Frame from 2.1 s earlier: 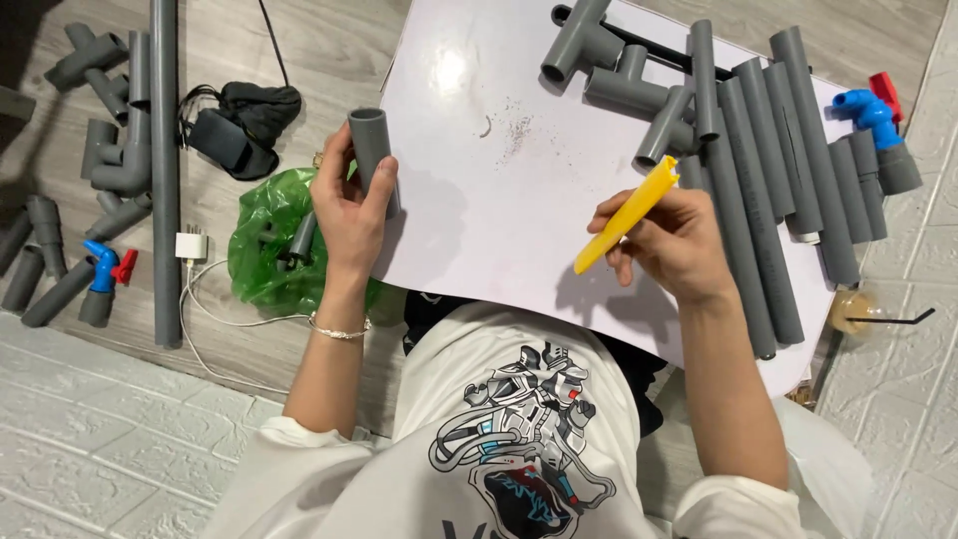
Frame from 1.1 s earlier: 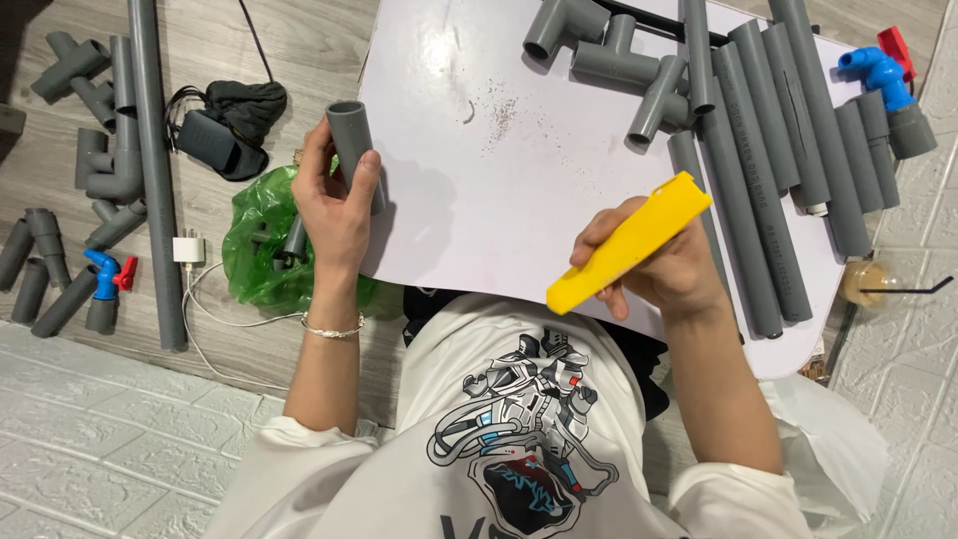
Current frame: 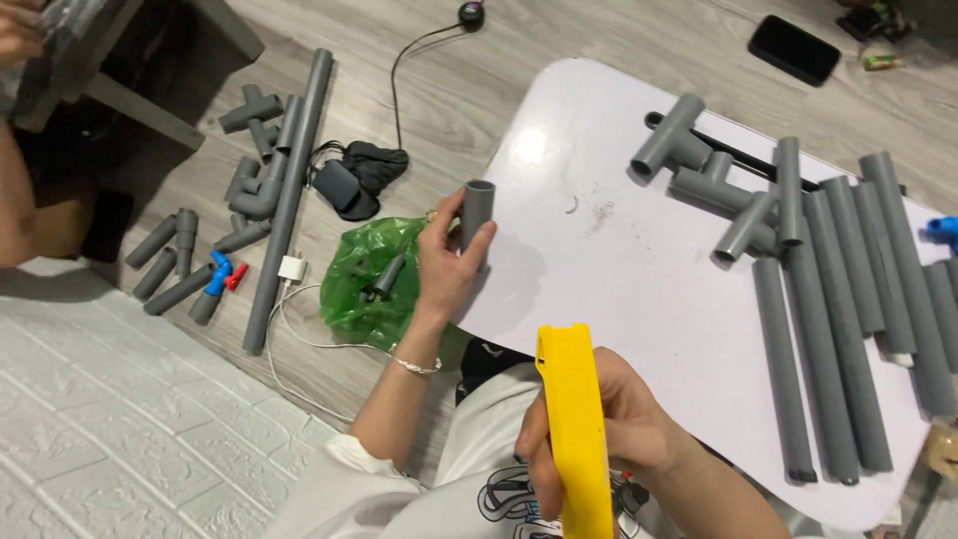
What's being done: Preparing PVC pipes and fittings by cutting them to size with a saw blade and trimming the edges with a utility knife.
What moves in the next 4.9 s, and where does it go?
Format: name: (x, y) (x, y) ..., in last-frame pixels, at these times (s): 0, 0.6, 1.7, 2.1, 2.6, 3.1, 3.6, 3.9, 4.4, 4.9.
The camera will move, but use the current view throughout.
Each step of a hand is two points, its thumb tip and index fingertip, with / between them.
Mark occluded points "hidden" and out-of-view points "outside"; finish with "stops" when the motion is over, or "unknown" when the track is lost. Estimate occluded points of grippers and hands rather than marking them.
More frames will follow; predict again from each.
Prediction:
yellow utility knife: (575, 431) (590, 390) (636, 254) (710, 351) (632, 265) (674, 301) (653, 255) (674, 317) (595, 239) (685, 288)
right hand: (582, 428)/(525, 447) (606, 377)/(551, 379) (651, 263)/(636, 252) (726, 364)/(707, 345) (652, 280)/(631, 263) (679, 313)/(669, 299) (648, 277)/(636, 265) (683, 327)/(670, 314) (612, 259)/(600, 242) (689, 299)/(679, 289)

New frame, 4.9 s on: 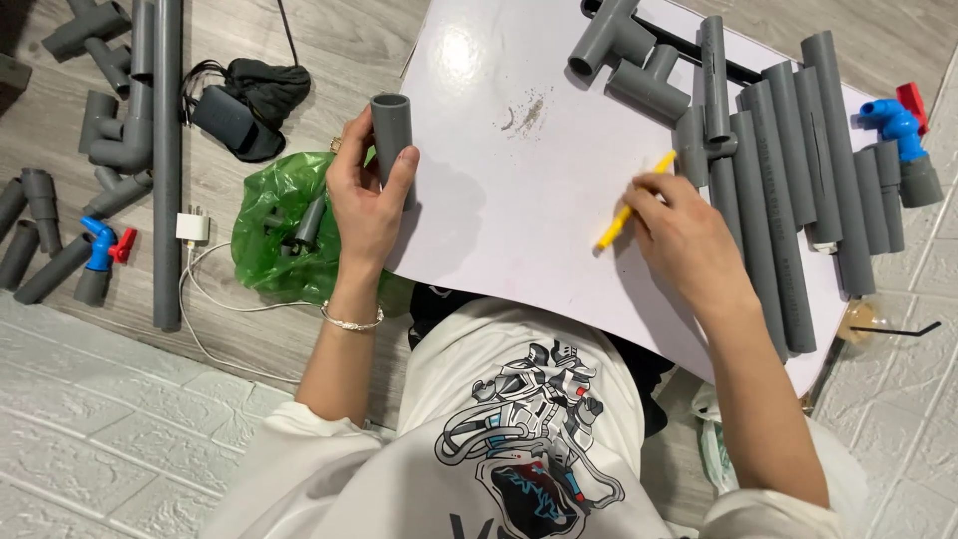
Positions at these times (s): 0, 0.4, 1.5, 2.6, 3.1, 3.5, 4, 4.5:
yellow utility knife: (635, 202) (502, 109) (476, 43) (642, 63) (641, 72) (594, 203) (553, 66) (626, 96)
small grey PVC tee fitting: (650, 87) (650, 87) (650, 87) (675, 168) (684, 169) (692, 169) stops
small grey PVC tee fitting: (695, 147) (695, 147) (695, 147) (707, 228) (730, 241) stops
short thin grey PVC pipe: (714, 79) (714, 79) (714, 79) (759, 65) (761, 118) stops
right hand: (638, 214)/(629, 204) (523, 127)/(513, 124) (508, 57)/(506, 66) (642, 68)/(670, 75) (650, 98)/(671, 103) (617, 207)/(603, 203) (573, 79)/(561, 84) (637, 105)/(627, 99)

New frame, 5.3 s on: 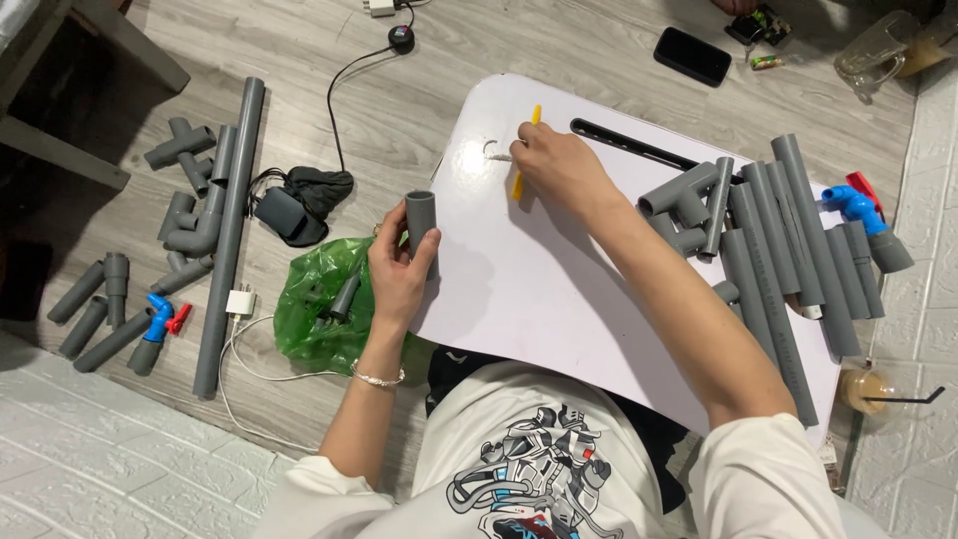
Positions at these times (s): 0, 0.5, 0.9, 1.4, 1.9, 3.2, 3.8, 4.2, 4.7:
yellow utility knife: (525, 153) (522, 264) (489, 184) (505, 105) (478, 177) (549, 14) (536, 72) (523, 110) hidden
large grey PVC tee fitting: (422, 229) (419, 228) (415, 226) (416, 229) (409, 228) (414, 247) (418, 243) (420, 238) (500, 242)
left hand: (435, 235)/(416, 203) (429, 233)/(412, 203) (427, 230)/(407, 200) (428, 232)/(409, 202) (419, 230)/(401, 202) (426, 237)/(406, 210) (430, 231)/(410, 208) (379, 209)/(427, 202) (516, 198)/(517, 193)
right hand: (540, 160)/(533, 159) (555, 257)/(541, 256) (527, 187)/(511, 190) (529, 112)/(534, 122) (501, 185)/(510, 186) (581, 30)/(583, 17) (527, 78)/(562, 78) (556, 118)/(559, 125) unknown

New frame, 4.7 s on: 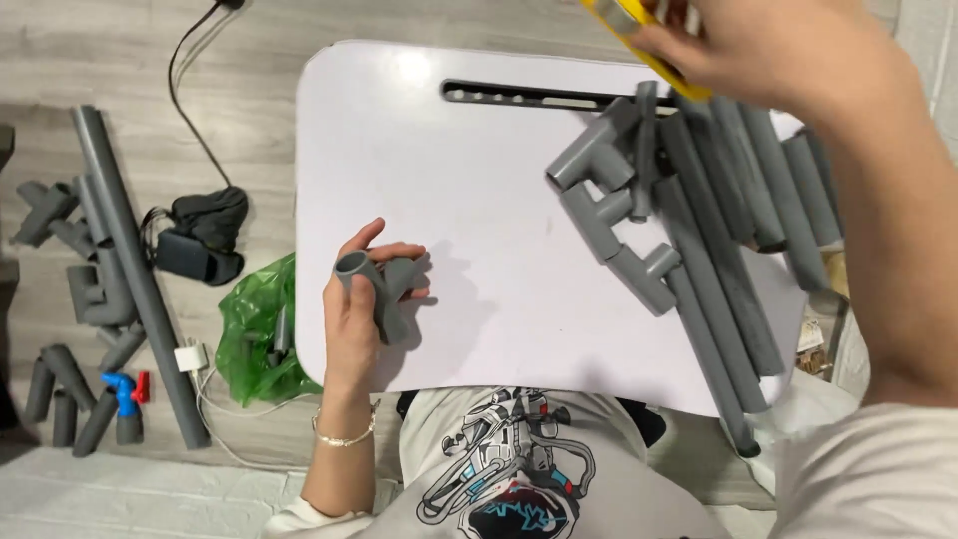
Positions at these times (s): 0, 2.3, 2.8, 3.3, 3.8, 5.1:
large grey PVC tee fitting: (380, 293) (439, 184) stops
small grey PVC tee fitting: (596, 219) (603, 214) (597, 227) (570, 241) (557, 243) (548, 244)
long grey PVC pipe with dark end: (709, 359) (709, 359) (708, 354) (675, 340) (876, 350) (814, 159)
left hand: (358, 273)/(381, 228) (630, 241)/(632, 216) (599, 223)/(578, 227) (584, 254)/(581, 223) (562, 261)/(568, 231) (558, 264)/(557, 233)

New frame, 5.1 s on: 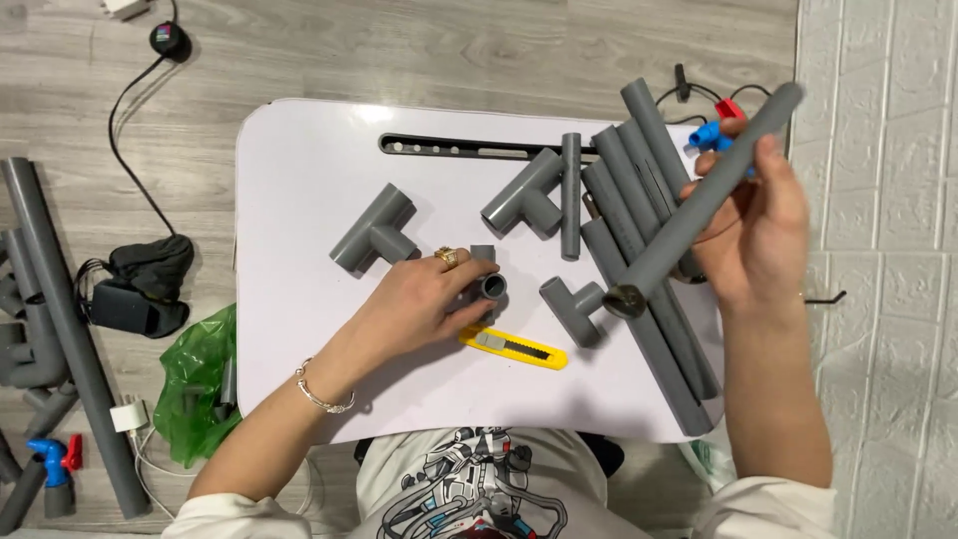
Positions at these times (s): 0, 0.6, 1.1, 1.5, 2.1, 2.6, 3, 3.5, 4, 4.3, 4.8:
yellow utility knife: (513, 347) (513, 347) (513, 347) (513, 347) (503, 353) (503, 327) (526, 319) (530, 320) (516, 323) (513, 324) (513, 338)
long grey PVC pipe with dark end: (707, 199) (868, 404) (864, 425) (409, 358) (327, 327) (340, 319) (356, 317) (367, 315) (374, 314) (382, 314) (393, 322)
left hand: (492, 301)/(490, 272) (498, 309)/(501, 277) (502, 291)/(503, 257) (356, 346)/(391, 312) (308, 320)/(358, 281) (320, 309)/(367, 281) (337, 304)/(381, 280) (349, 301)/(390, 279) (361, 300)/(398, 280) (390, 306)/(412, 286) (417, 317)/(432, 304)
right hand: (763, 139)/(725, 127) (874, 388)/(868, 352) (941, 429)/(922, 407) (451, 426)/(466, 361) (492, 361)/(496, 338) (526, 330)/(502, 301) (543, 299)/(502, 296) (541, 297)/(502, 313) (534, 302)/(482, 290) (525, 309)/(477, 290) (527, 314)/(480, 330)

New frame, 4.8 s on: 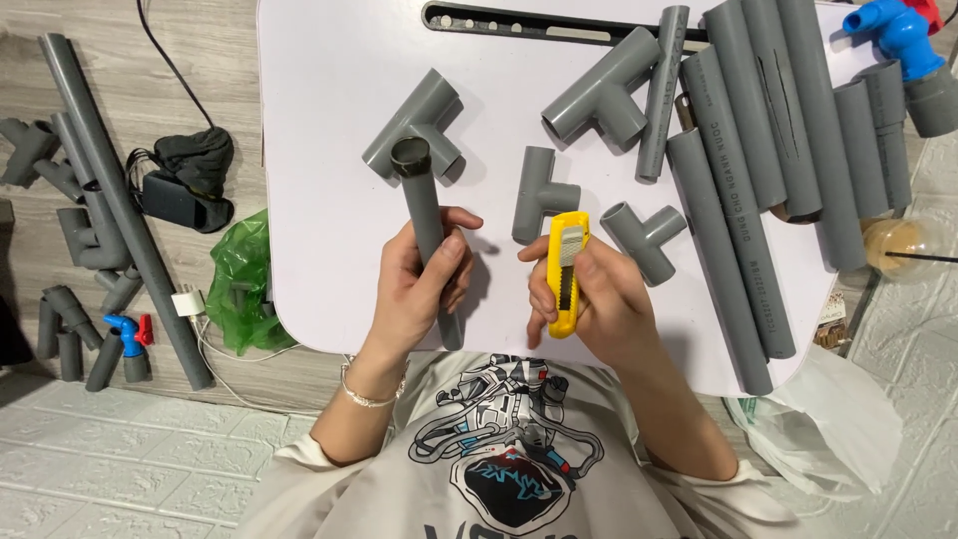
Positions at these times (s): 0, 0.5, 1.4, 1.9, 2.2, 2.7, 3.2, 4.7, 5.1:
yellow utility knife: (566, 274) (570, 260) (496, 283) (608, 249) (643, 242) (624, 240) (612, 239) (614, 254) (610, 248)
long grey PVC pipe with dark end: (430, 244) (430, 243) (421, 223) (468, 236) (481, 263) (520, 254) (510, 243) (502, 250) (496, 248)
left hand: (458, 240)/(475, 226) (457, 241)/(477, 229) (500, 253)/(471, 211) (460, 235)/(503, 225) (486, 264)/(510, 179) (517, 252)/(553, 198) (545, 233)/(543, 225) (549, 252)/(543, 164) (541, 244)/(537, 183)
right hand: (588, 249)/(528, 261) (589, 233)/(546, 238) (551, 335)/(536, 266) (601, 266)/(574, 278) (607, 262)/(602, 251) (605, 262)/(633, 196) (598, 250)/(631, 190) (595, 260)/(615, 201) (594, 260)/(618, 200)

